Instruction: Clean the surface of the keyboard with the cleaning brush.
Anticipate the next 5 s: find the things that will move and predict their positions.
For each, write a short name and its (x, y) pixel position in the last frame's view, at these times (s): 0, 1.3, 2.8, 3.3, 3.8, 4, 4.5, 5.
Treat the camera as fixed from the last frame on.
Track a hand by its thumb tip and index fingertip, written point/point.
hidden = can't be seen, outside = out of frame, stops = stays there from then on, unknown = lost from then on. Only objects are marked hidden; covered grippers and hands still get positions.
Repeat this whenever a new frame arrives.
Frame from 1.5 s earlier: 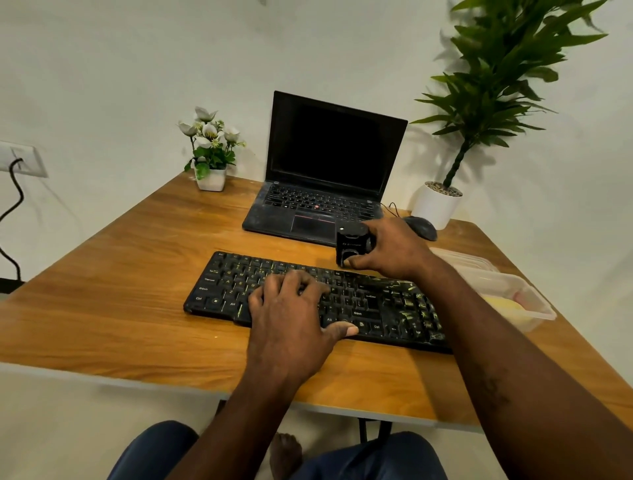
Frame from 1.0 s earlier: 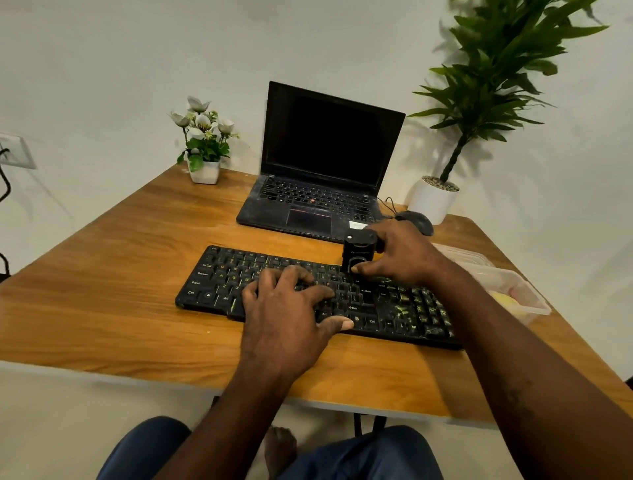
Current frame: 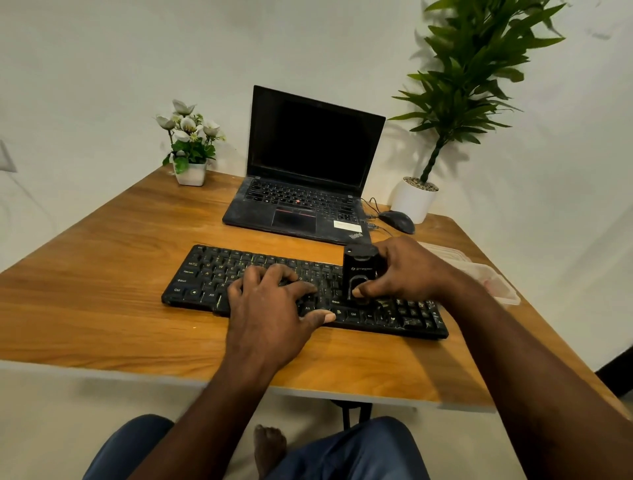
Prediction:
black cleaning brush: (361, 274) (355, 243) (372, 240) (383, 246) (376, 245) (375, 244) (376, 247) (385, 254)
black external keyboard: (307, 291) (295, 294) (291, 296) (290, 296) (282, 297) stops
left hand: (335, 306)/(314, 279) (335, 242)/(329, 247) (336, 262)/(320, 270) (337, 262)/(316, 266) (329, 261)/(306, 266) stops
right hand: (357, 293)/(354, 272) (348, 260)/(353, 241) (362, 255)/(369, 234) (372, 263)/(383, 238) (366, 262)/(374, 245) (366, 261)/(375, 239) (367, 266)/(372, 246) (380, 275)/(381, 252)

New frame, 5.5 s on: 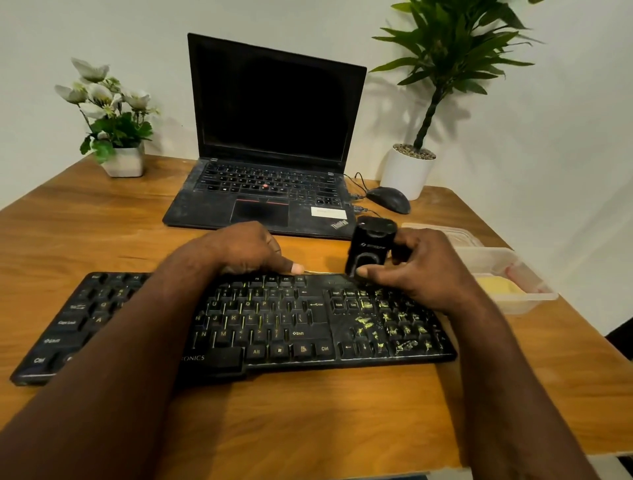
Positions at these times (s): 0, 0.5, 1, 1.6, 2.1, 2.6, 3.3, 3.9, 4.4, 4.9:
black cleaning brush: (371, 248) (384, 236) (382, 240) (380, 238) (362, 240) (340, 255) (348, 252) (355, 249) (344, 254) (349, 249)
black external keyboard: (243, 323) (243, 322) (241, 323) (240, 323) (225, 314) (223, 313) (224, 312) (225, 312) stops
left hand: (304, 268)/(276, 276) (302, 272)/(276, 275) (336, 271)/(327, 280) (339, 272)/(320, 281) (317, 256)/(304, 269) (313, 255)/(305, 268) (315, 254)/(305, 267) (323, 258)/(304, 270) (318, 255)/(304, 270) (317, 256)/(302, 270)
right hand: (363, 275)/(366, 242) (374, 257)/(380, 227) (372, 262)/(381, 231) (366, 254)/(377, 221) (349, 260)/(362, 228) (328, 273)/(339, 244) (336, 272)/(347, 242) (344, 266)/(357, 241) (342, 278)/(338, 246) (349, 276)/(344, 246)

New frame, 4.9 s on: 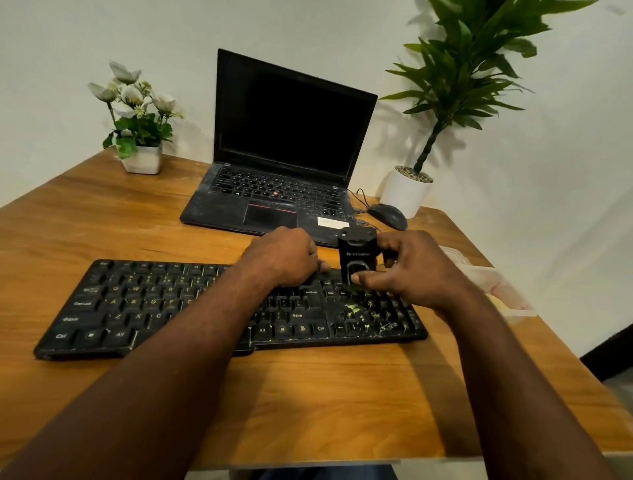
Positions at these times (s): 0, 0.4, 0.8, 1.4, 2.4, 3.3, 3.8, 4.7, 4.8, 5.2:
black cleaning brush: (358, 257) (356, 267) (340, 269) (350, 268) (369, 257) (358, 256) (370, 269) (378, 278) (363, 277) (378, 276)
right hand: (357, 282)/(353, 254) (357, 289)/(351, 263) (340, 285)/(336, 260) (350, 285)/(347, 261) (363, 279)/(364, 254) (353, 278)/(352, 253) (366, 287)/(368, 266) (373, 296)/(375, 269) (356, 296)/(360, 268) (364, 296)/(374, 268)

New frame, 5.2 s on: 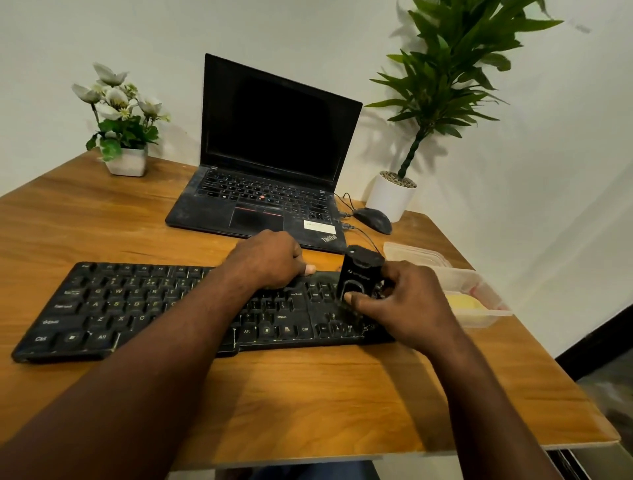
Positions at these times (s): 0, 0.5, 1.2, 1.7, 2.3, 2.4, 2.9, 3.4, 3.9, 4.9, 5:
black cleaning brush: (359, 278) (344, 286) (325, 287) (330, 301) (356, 309) (371, 301) (351, 294) (360, 288) (350, 289) (378, 320) (386, 314)
right hand: (346, 297)/(355, 271) (333, 306)/(343, 278) (317, 302)/(326, 276) (323, 324)/(327, 291) (346, 333)/(354, 300) (358, 325)/(369, 300) (340, 314)/(352, 283) (354, 311)/(356, 289) (347, 310)/(349, 293) (363, 344)/(378, 321) (368, 339)/(385, 318)

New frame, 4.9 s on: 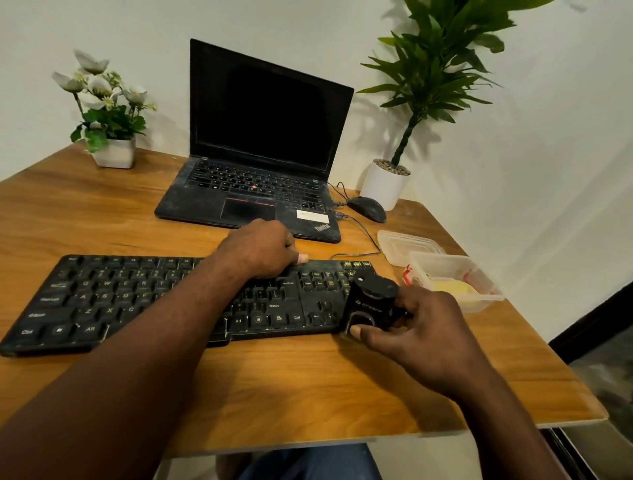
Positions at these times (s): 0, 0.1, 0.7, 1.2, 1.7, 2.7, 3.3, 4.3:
black cleaning brush: (369, 306) (377, 299) (399, 277) (332, 231) (341, 239) (344, 235) (342, 234) (354, 232)
black external keyboard: (212, 299) (211, 299) (210, 299) (219, 304) (225, 304) (215, 307) (214, 306) (204, 306)
left hand: (300, 254)/(292, 262) (300, 254)/(291, 263) (307, 254)/(311, 255) (309, 254)/(304, 258) (308, 255)/(304, 260) (314, 264)/(316, 268) stops
right hand: (355, 329)/(369, 307) (359, 324)/(376, 303) (379, 294)/(393, 277) (329, 250)/(331, 232) (336, 259)/(337, 234) (332, 251)/(343, 217) (335, 250)/(345, 218) (345, 248)/(355, 230)

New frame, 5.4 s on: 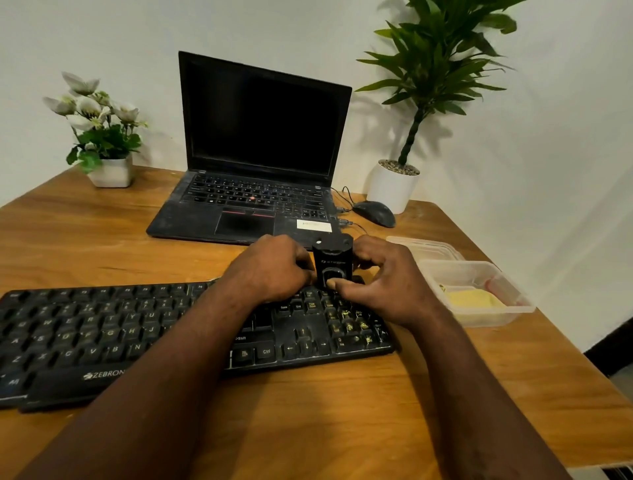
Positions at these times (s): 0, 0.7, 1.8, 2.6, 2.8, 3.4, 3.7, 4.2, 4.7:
black cleaning brush: (333, 263) (350, 255) (356, 250) (351, 242) (344, 245) (366, 273) (369, 274) (393, 303) (372, 254)
right hand: (332, 280)/(334, 254) (345, 275)/(349, 250) (351, 267)/(357, 245) (345, 260)/(352, 236) (340, 263)/(347, 241) (366, 293)/(367, 271) (366, 297)/(369, 271) (391, 324)/(391, 298) (364, 274)/(374, 245)

